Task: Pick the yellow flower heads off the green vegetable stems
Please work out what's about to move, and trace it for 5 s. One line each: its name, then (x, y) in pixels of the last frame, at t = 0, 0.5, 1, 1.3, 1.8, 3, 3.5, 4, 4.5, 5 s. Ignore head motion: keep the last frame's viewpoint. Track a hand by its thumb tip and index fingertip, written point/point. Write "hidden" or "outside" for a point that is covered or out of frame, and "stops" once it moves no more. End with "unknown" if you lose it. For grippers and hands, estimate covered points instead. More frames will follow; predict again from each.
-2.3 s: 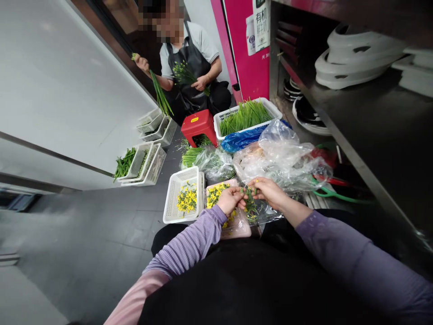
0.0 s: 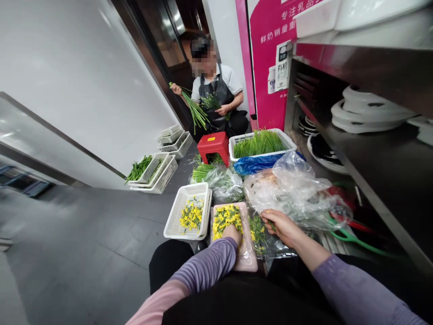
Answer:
bunch of yellow flower heads: (269, 222) (255, 226) (266, 208) (269, 209) (272, 214) (278, 217) (276, 218) (270, 213) (262, 223) (267, 220)
green sprig with yellow flowers: hidden (249, 233) (257, 225) (258, 223) (259, 225) hidden hidden hidden hidden hidden
left hand: (241, 235)/(238, 234) (254, 234)/(249, 238) (263, 220)/(260, 225) (265, 222)/(263, 225) (259, 209)/(266, 226) unknown
right hand: (261, 215)/(264, 219) (258, 230)/(247, 225) (261, 212)/(261, 216) (261, 210)/(263, 215) (267, 216)/(266, 217) (272, 210)/(269, 209) (268, 213)/(266, 211) (263, 217)/(261, 217) (257, 226)/(257, 228) (262, 223)/(262, 227)

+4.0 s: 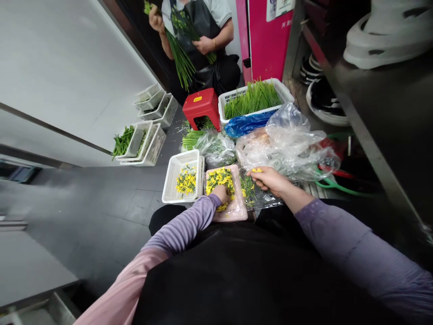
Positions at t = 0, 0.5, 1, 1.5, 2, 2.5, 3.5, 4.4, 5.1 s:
bunch of yellow flower heads: (257, 172) (249, 182) (254, 179) (255, 181) (260, 178) (277, 171) (264, 177) (255, 178) (253, 177)
green sprig with yellow flowers: hidden (240, 190) (243, 184) (245, 184) (249, 186) hidden hidden hidden hidden
right hand: (249, 176)/(248, 176) (244, 185)/(244, 186) (249, 182)/(248, 185) (245, 180)/(249, 181) (255, 182)/(258, 183) (265, 171)/(263, 169) (254, 173)/(254, 172) (246, 176)/(247, 176) (246, 180)/(248, 178)

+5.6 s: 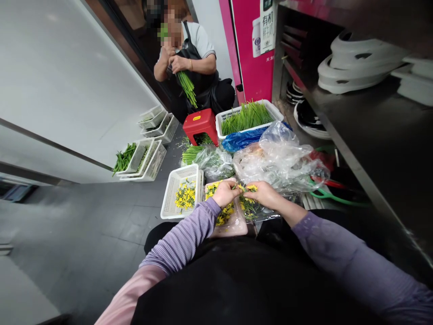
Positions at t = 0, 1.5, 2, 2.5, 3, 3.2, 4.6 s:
bunch of yellow flower heads: (250, 190) hidden (255, 189) (266, 182) (262, 190) (251, 190) (272, 182)
left hand: (244, 191)/(239, 194) (243, 189)/(248, 193) (244, 184)/(246, 185) (241, 201)/(246, 196) (231, 215)/(230, 215) (232, 203)/(233, 203) (222, 200)/(224, 198)

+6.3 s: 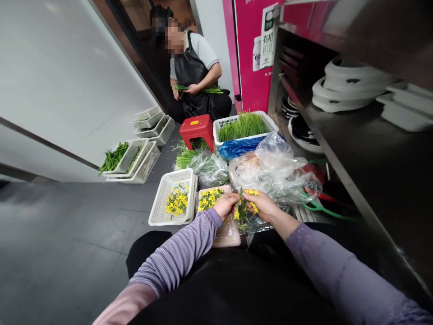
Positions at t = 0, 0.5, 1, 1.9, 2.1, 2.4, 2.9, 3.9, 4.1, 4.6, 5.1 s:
bunch of yellow flower heads: (251, 200) (254, 194) (253, 197) (252, 200) (251, 198) (250, 198) (253, 206) (265, 199) (261, 201) (257, 203) (247, 206)
green sprig with yellow flowers: (239, 207) (226, 211) (239, 200) (243, 202) (243, 204) (241, 204) (241, 202) hidden hidden hidden hidden
green sprig with yellow flowers: hidden hidden hidden hidden hidden hidden hidden hidden hidden (216, 208) (237, 203)
left hand: (242, 198)/(242, 202) (233, 199)/(233, 201) (244, 200)/(240, 202) (241, 190)/(246, 188) (243, 192)/(245, 191) (244, 196)/(243, 197) (244, 194)/(242, 195) (224, 217)/(224, 219) (220, 231)/(220, 228) (220, 213)/(219, 212) (247, 202)/(240, 204)
right hand: (241, 195)/(242, 196) (246, 191)/(247, 190) (247, 203)/(246, 202) (241, 195)/(242, 194) (241, 198)/(243, 197) (245, 200)/(248, 203) (242, 200)/(243, 203) (255, 192)/(251, 189) (252, 194)/(248, 190) (245, 197)/(249, 195) (238, 206)/(237, 200)

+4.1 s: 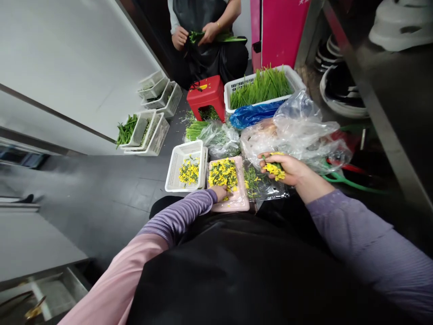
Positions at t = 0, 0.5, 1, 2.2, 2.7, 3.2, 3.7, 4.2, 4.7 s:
bunch of yellow flower heads: (274, 168) (269, 170) (259, 173) (265, 167) (264, 166) (277, 162) (273, 167) (272, 167) (259, 178)
green sprig with yellow flowers: hidden (224, 176) (247, 170) (250, 170) (253, 172) hidden hidden hidden hidden
left hand: (228, 197)/(228, 194) (229, 180)/(228, 179) (259, 169)/(250, 172) (256, 166)/(253, 168) (258, 169)/(257, 172) (244, 189)/(244, 188) (223, 190)/(214, 187) (216, 188)/(214, 188) (215, 178)/(211, 183)
right hand: (265, 161)/(261, 157) (256, 165)/(261, 163) (249, 173)/(247, 167) (255, 163)/(255, 158) (255, 162)/(258, 156) (273, 155)/(272, 151) (264, 153)/(266, 156) (263, 154)/(265, 156) (249, 174)/(247, 171)

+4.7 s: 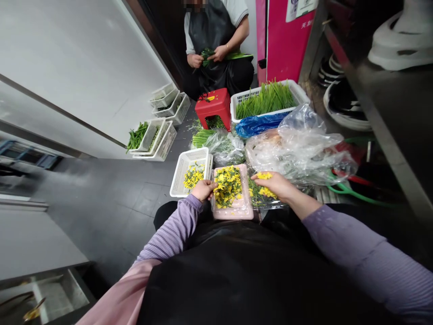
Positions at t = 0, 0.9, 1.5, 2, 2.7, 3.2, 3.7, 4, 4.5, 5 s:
bunch of yellow flower heads: (265, 185) (249, 185) (254, 189) (255, 186) (257, 183) (266, 179) (267, 179) (278, 176) (274, 175) hidden
green sprig with yellow flowers: (216, 190) (238, 181) (235, 182) (246, 205) (244, 194) (248, 181) (250, 179) (252, 177) stops
left hand: (221, 184)/(216, 189) (242, 183)/(240, 183) (233, 180)/(233, 180) (245, 186)/(245, 196) (252, 182)/(248, 187) (258, 178)/(253, 183) (259, 176)/(253, 180) (261, 176)/(257, 179) (262, 175)/(262, 179) (261, 177)/(262, 181)
right hand: (254, 181)/(252, 178) (240, 189)/(244, 191) (242, 191)/(242, 191) unknown

